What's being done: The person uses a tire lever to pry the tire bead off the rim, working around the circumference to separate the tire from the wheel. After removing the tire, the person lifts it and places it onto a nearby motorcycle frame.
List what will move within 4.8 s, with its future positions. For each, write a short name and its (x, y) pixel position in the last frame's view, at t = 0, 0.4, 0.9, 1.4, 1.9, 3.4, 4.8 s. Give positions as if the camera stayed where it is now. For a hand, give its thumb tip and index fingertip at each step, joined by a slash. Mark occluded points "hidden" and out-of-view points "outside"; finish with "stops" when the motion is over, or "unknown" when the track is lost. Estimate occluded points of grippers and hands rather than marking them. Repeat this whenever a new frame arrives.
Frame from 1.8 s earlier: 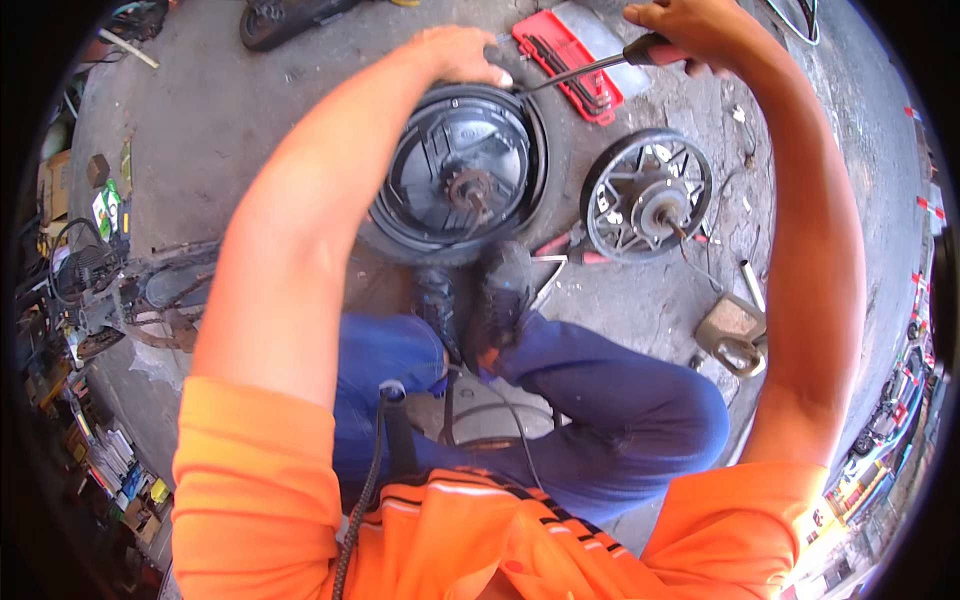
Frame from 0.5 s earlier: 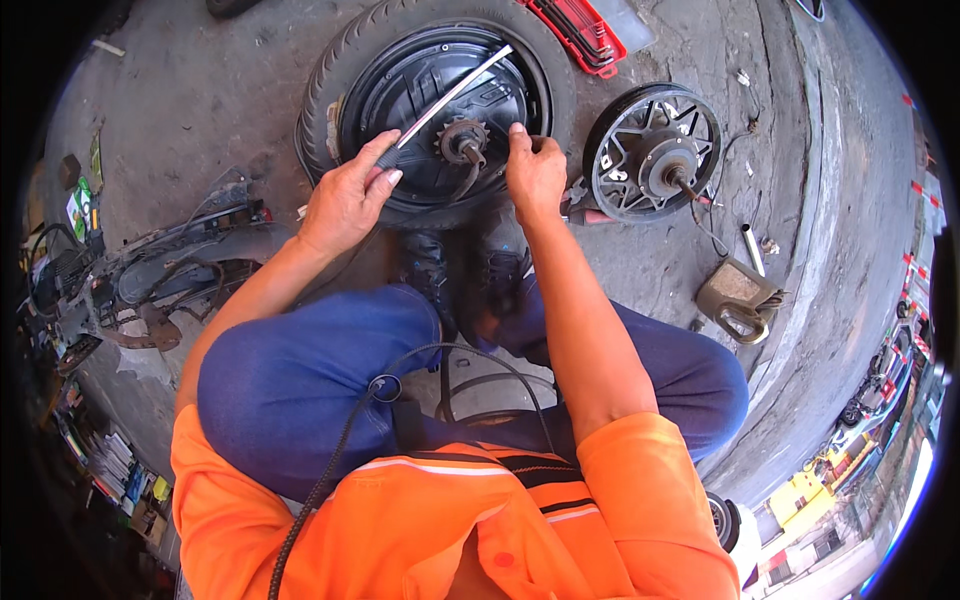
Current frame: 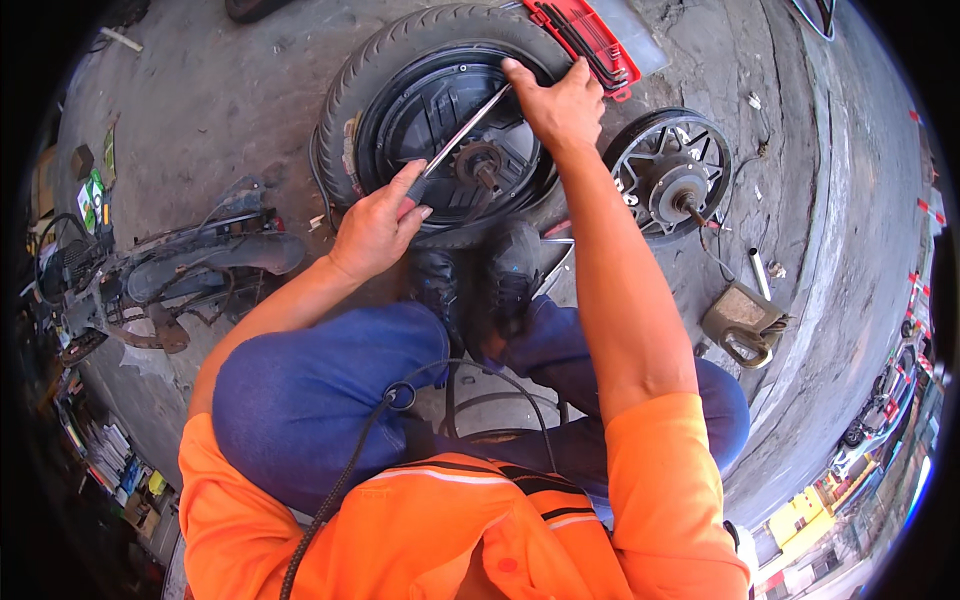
black hub-motor wheel with tire: (453, 132) (450, 130) (455, 129) (462, 128) (461, 130) (458, 131) (456, 112)
tire lever with red and black handle: (450, 147) (445, 146) (457, 131) (476, 166) (609, 167) (654, 62) (535, 69)
left hand: (422, 213)/(420, 159) (416, 209)/(419, 155) (418, 188)/(427, 133) (446, 64)/(421, 5) (421, 76)/(412, 16) (411, 71)/(417, 18) (422, 34)/outside
right hand: (509, 73)/(589, 61) (512, 73)/(581, 58) (533, 95)/(572, 101) (420, 173)/(423, 188) (607, 239)/(601, 208) (710, 64)/(704, 61) (546, 84)/(546, 74)

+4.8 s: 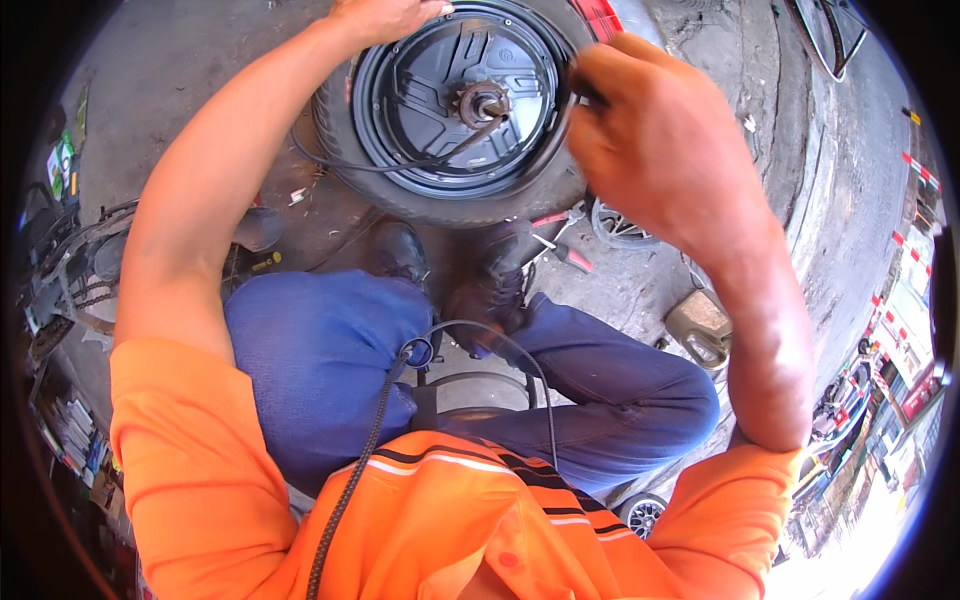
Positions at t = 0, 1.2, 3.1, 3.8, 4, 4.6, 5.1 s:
tire lever with red and black handle: (582, 90) (444, 84) (480, 102) (619, 165) (607, 180) (584, 174) (588, 163)
left hand: (442, 10)/outside (395, 130)/(398, 95) (360, 46)/(365, 0) (390, 52)/(362, 0) (396, 49)/outside (406, 36)/(389, 13) (407, 29)/(383, 11)
right hand: (591, 109)/(592, 96) (492, 61)/(540, 90) (374, 151)/(369, 115) (644, 293)/(638, 260) (614, 298)/(614, 276) (587, 271)/(582, 218) (593, 260)/(585, 221)

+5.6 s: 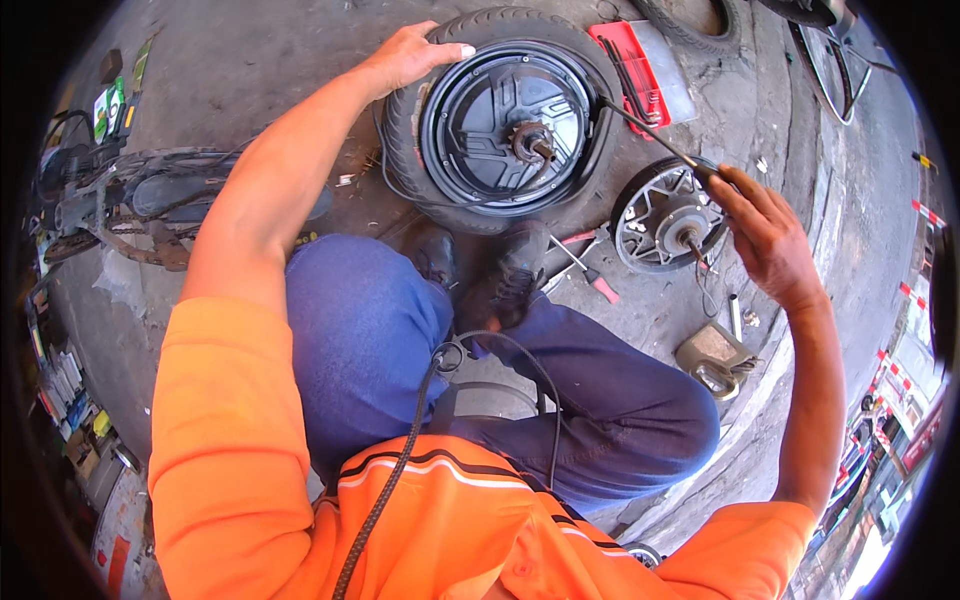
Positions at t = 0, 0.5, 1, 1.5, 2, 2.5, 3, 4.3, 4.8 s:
tire lever with red and black handle: (670, 147) (641, 149) (678, 147) (690, 144) (681, 162) (630, 233) (624, 212) (659, 171) (667, 173)
left hand: (471, 52)/(450, 34) (494, 37)/(446, 3) (484, 40)/(442, 22) (483, 37)/(450, 20) (487, 20)/(468, 7) (552, 27)/outside (374, 70)/(333, 55) (493, 53)/(469, 24) (512, 38)/(477, 5)
right hand: (729, 225)/(707, 182) (666, 215)/(664, 177) (732, 201)/(714, 173) (737, 178)/(742, 172) (722, 211)/(729, 208) (637, 303)/(655, 298) (640, 289)/(654, 276) (709, 198)/(717, 193) (710, 211)/(709, 191)

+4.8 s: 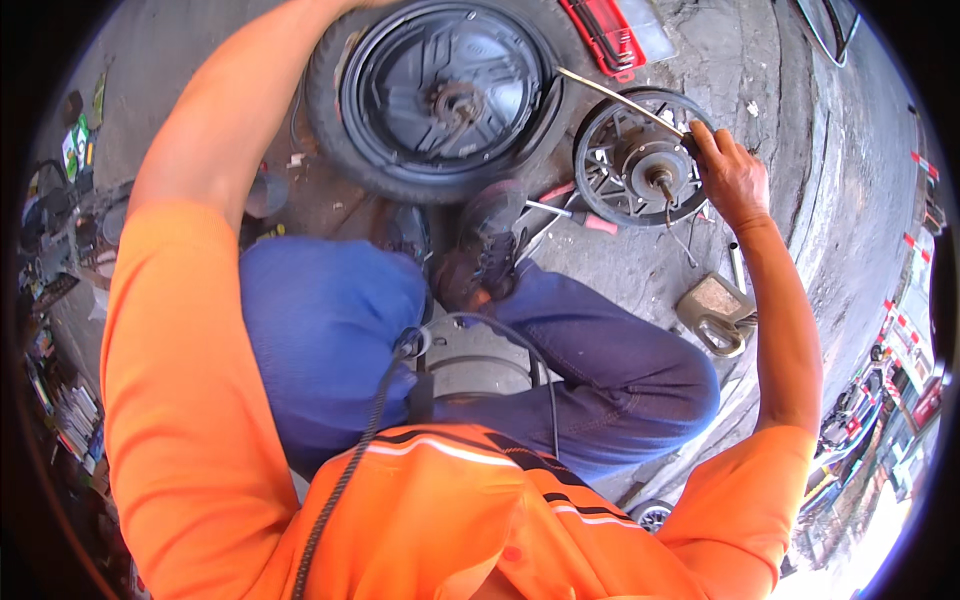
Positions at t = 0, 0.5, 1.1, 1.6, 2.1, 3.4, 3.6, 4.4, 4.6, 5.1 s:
black hub-motor wheel with tire: (444, 85) (441, 77) (442, 81) (442, 80) (462, 68) (443, 69) stops
tire lever with red and black handle: (648, 114) (612, 169) (595, 172) (588, 175) (603, 194) (477, 58) (422, 47) (425, 50) (428, 50) (441, 56)
left hand: outside outside outside outside outside (388, 51)/(384, 40) (373, 58)/(364, 37) (364, 65)/(361, 35) (370, 66)/(362, 39) (379, 69)/(378, 39)
right hand: (700, 153)/(696, 131) (654, 233)/(661, 222) (615, 224)/(637, 228) (597, 219)/(621, 220) (631, 258)/(639, 226) (386, 70)/(411, 49) (470, 60)/(493, 42) (493, 131)/(507, 53) (496, 130)/(509, 57) (503, 130)/(525, 63)

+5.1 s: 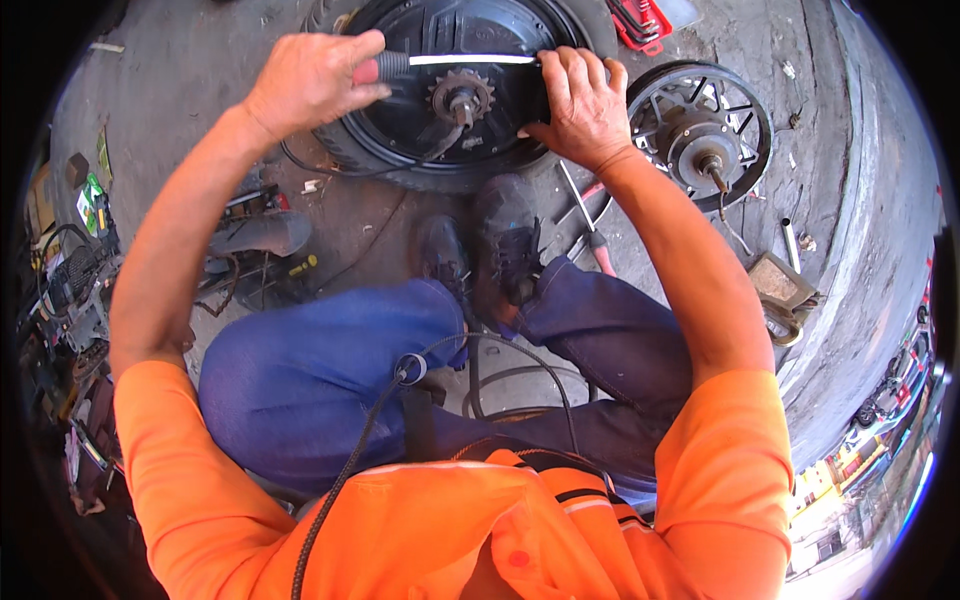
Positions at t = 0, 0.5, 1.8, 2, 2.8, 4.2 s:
red-handled pliers: (590, 195) (596, 194) (608, 167) (605, 150) outside (598, 107)
left hand: (376, 85)/(366, 53) (365, 85)/(358, 59) (361, 98)/(359, 72) (365, 101)/(354, 79) (364, 104)/(357, 80) (357, 108)/(358, 81)
right hand: (529, 127)/(539, 50) (592, 207)/(601, 195) (620, 179)/(622, 171) (621, 154)/(615, 170) (660, 72)/(660, 21) (623, 159)/(622, 114)

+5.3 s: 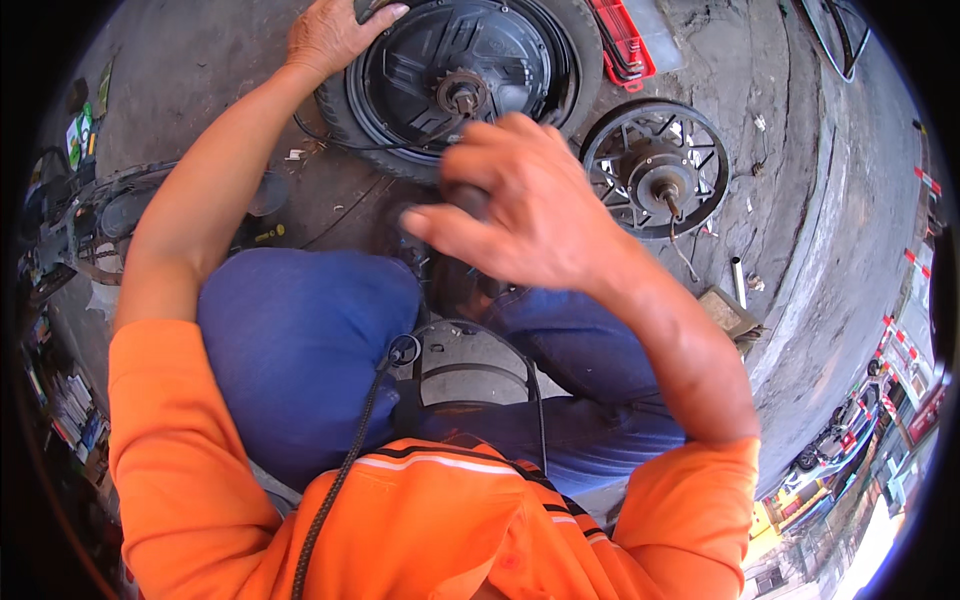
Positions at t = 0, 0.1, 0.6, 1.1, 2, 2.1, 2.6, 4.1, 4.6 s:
black hub-motor wheel with tire: (458, 75) (460, 74) (453, 75) (448, 74) (445, 71) (444, 70) (444, 75) (473, 39) outside
tire lever with red and black handle: (483, 183) (524, 219) (611, 176) (609, 188) (580, 176) (579, 175) (588, 187) (588, 243) (588, 243)
left hand: (397, 9)/outside (396, 8)/outside (383, 12)/outside (377, 13)/outside (373, 12)/outside (372, 12)/outside (374, 15)/outside outside (289, 8)/outside
right hand: (419, 228)/(464, 204) (481, 242)/(513, 220) (675, 293)/(660, 247) (643, 267)/(652, 251) (584, 228)/(608, 224) (583, 228)/(607, 224) (603, 250)/(622, 247) (612, 40)/(625, 28) (716, 25)/outside

